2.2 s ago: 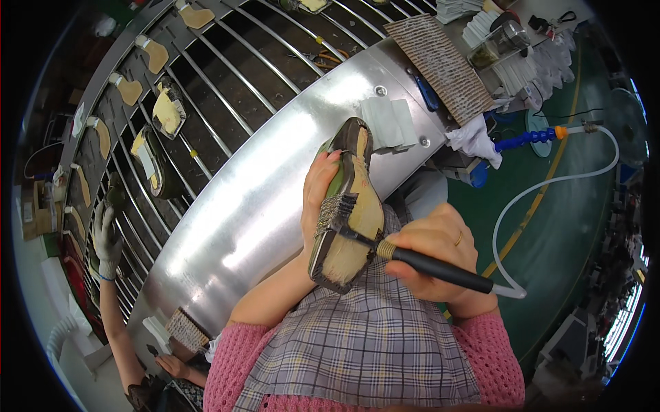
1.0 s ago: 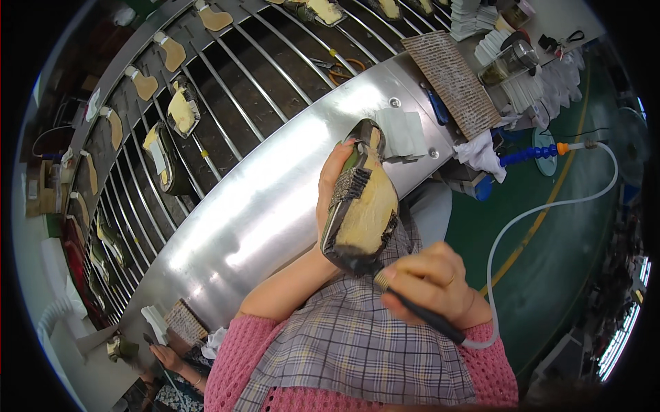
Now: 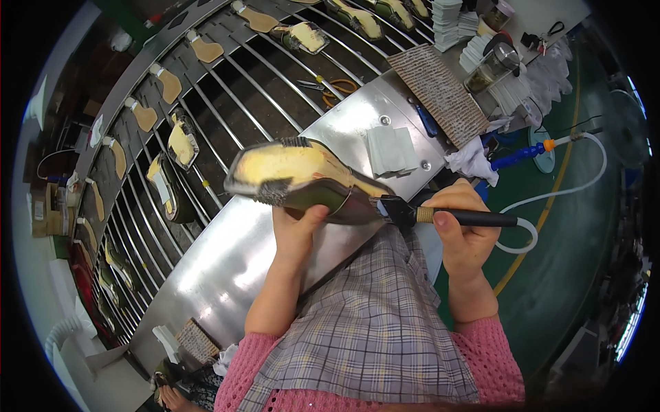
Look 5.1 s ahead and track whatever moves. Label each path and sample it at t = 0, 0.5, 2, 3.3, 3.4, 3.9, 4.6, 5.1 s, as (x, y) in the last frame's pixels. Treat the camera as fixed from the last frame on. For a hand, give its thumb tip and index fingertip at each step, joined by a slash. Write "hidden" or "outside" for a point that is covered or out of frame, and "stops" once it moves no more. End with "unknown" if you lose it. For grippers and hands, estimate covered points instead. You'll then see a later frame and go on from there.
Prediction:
black glue brush with hose: (445, 216) (426, 228) (422, 250) (415, 267) (415, 274) (425, 274) (419, 262) (418, 225)
green and silver shoe on last: (307, 183) (355, 221) (329, 239) (345, 214) (347, 212) (352, 214) (369, 218) (376, 232)
left hand: (319, 208)/(306, 172) (327, 237)/(350, 217) (329, 247)/(340, 231) (308, 186)/(343, 186) (306, 184)/(343, 182) (309, 180)/(347, 177) (340, 176)/(368, 172) (364, 184)/(391, 187)
right hand: (424, 215)/(430, 206) (389, 235)/(412, 214) (387, 264)/(401, 235) (387, 271)/(398, 252) (386, 276)/(397, 258) (394, 285)/(403, 263) (402, 286)/(397, 273) (411, 241)/(408, 232)

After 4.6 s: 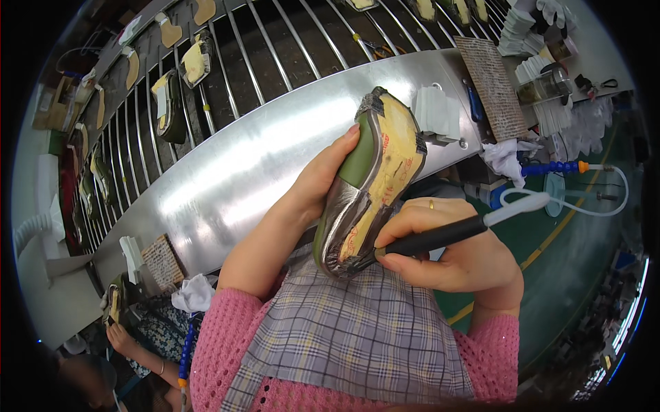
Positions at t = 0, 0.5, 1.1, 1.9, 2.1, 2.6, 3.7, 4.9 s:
black glue brush with hose: (418, 243) (427, 200) (505, 191) (513, 150) (513, 122) (502, 118) (507, 165) (510, 134)
green and silver shoe on last: (369, 183) (371, 203) (392, 182) (376, 167) (358, 159) (344, 145) (413, 129) (270, 37)
white fabric strip: hidden hidden hidden hidden hidden (465, 120) (426, 144) (277, 25)
left hand: (352, 126)/(382, 135) (375, 147)/(402, 161) (380, 131)/(408, 146) (353, 125)/(378, 132) (333, 116)/(363, 122) (311, 99)/(356, 108) (390, 87)/(410, 89) (373, 3)/outside
right hand: (389, 267)/(389, 249) (414, 217)/(413, 205) (481, 190)/(480, 182) (498, 148)/(499, 145) (507, 116)/(500, 117) (500, 108)/(491, 111) (472, 157)/(487, 152) (502, 126)/(499, 131)

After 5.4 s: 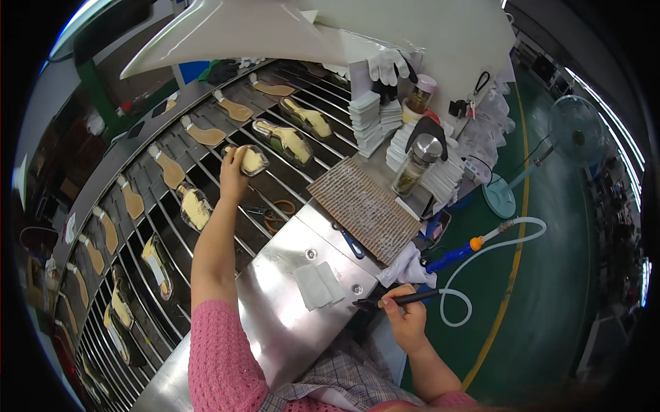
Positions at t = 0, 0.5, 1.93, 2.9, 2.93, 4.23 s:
black glue brush with hose: (397, 301) (386, 304) (329, 324) (330, 333) (331, 332) (334, 381)
green and silver shoe on last: (247, 159) (199, 257) (280, 350) (288, 349) stops
left hand: (246, 173)/(246, 146) (176, 280)/(182, 253) (310, 359)/(266, 347) (311, 355)/(274, 344) (312, 354)/(274, 344) (318, 349)/(280, 338)
right hand: (382, 300)/(384, 300) (369, 305)/(373, 301) (309, 327)/(318, 314) (311, 345)/(317, 338) (312, 343)/(318, 336) (317, 384)/(319, 371)

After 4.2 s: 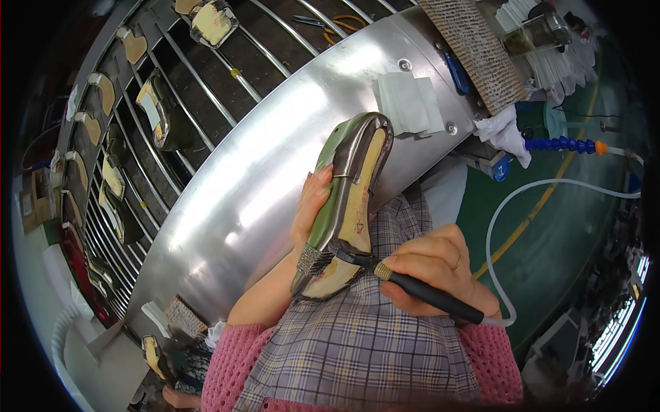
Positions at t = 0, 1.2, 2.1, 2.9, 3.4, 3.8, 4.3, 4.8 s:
black glue brush with hose: (407, 283) (442, 271) (430, 291) (388, 328) (419, 275) (487, 226) (466, 235) (476, 235)
green and silver shoe on last: (343, 206) (365, 193) (367, 186) (359, 182) (335, 186) (313, 148) (362, 188) (368, 198)
left hand: (371, 214)/(323, 189) (371, 183)/(344, 137) (366, 167)/(341, 121) (375, 168)/(338, 116) (377, 175)/(334, 114) (355, 195)/(335, 138) (333, 210)/(356, 174) (341, 236)/(359, 185)
right hand: (375, 281)/(389, 263) (394, 286)/(422, 254) (392, 287)/(419, 271) (368, 317)/(372, 316) (395, 270)/(406, 267) (474, 222)/(480, 207) (425, 225)/(458, 212) (438, 233)/(466, 213)

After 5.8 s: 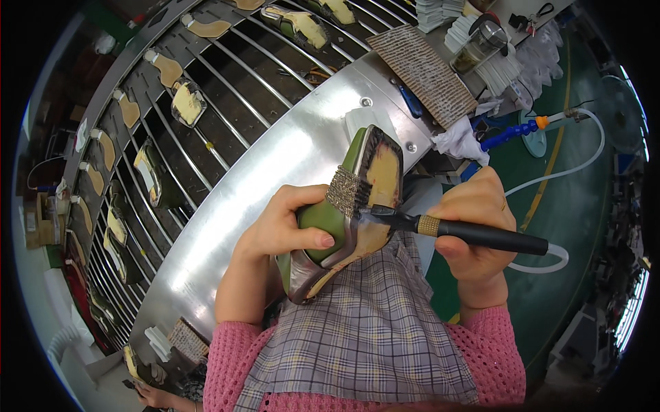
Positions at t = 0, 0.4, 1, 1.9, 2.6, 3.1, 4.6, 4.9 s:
black glue brush with hose: (456, 230) (447, 228) (406, 267) (418, 241) (407, 267) (400, 239) (434, 198) (436, 181)
green and silver shoe on last: (342, 214) (344, 206) (342, 190) (342, 193) (344, 198) (357, 212) (348, 201) (348, 197)
left hand: (332, 243)/(341, 208) (336, 227)/(346, 198) (322, 170)/(339, 162) (312, 165)/(336, 164) (307, 158)/(341, 165) (333, 166)/(363, 174) (322, 169)/(349, 177) (319, 167)/(346, 172)
right hand: (413, 244)/(436, 213) (410, 244)/(427, 211) (378, 262)/(394, 244) (383, 250)/(400, 225) (375, 277)/(386, 254) (379, 272)/(374, 256) (413, 175)/(419, 168) (415, 187)/(420, 177)

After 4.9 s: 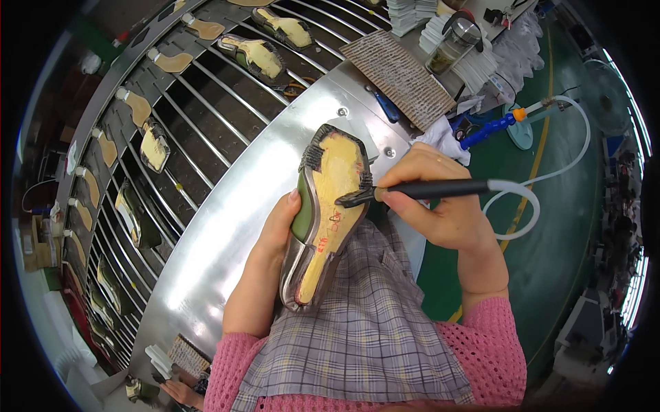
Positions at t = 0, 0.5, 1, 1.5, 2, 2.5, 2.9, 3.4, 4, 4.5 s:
black glue brush with hose: (412, 191) (405, 114) (411, 114) (395, 173) (399, 183) (391, 136) (429, 122) (426, 119) (440, 133) (440, 139)
green and silver shoe on last: (325, 214) (281, 206) (274, 199) (310, 173) (312, 166) (322, 166) (204, 116) (204, 82) (211, 46) (211, 46)
green and silver shoe on last: (284, 28) (284, 28) (284, 28) (284, 28) (284, 28) (284, 28) (284, 28) (284, 28) (276, 24) (262, 11)
white fabric strip: hidden hidden (376, 137) (333, 198) (336, 188) (342, 191) (226, 122) (216, 90) (206, 103) hidden
left hand: (290, 186)/(322, 187) (247, 188)/(280, 177) (234, 180)/(275, 167) (270, 159)/(304, 144) (273, 155)/(305, 140) (283, 156)/(319, 147) (189, 128)/(224, 106) (192, 86)/(181, 85) (291, 49)/(284, 23) (222, 20)/(220, 23)
right hand: (388, 200)/(393, 189) (391, 111)/(386, 119) (405, 105)/(396, 114) (390, 165)/(376, 174) (361, 187)/(368, 177) (356, 146)/(370, 139) (409, 119)/(412, 122) (411, 117)/(414, 120) (427, 130)/(429, 133) (424, 138)/(429, 135)

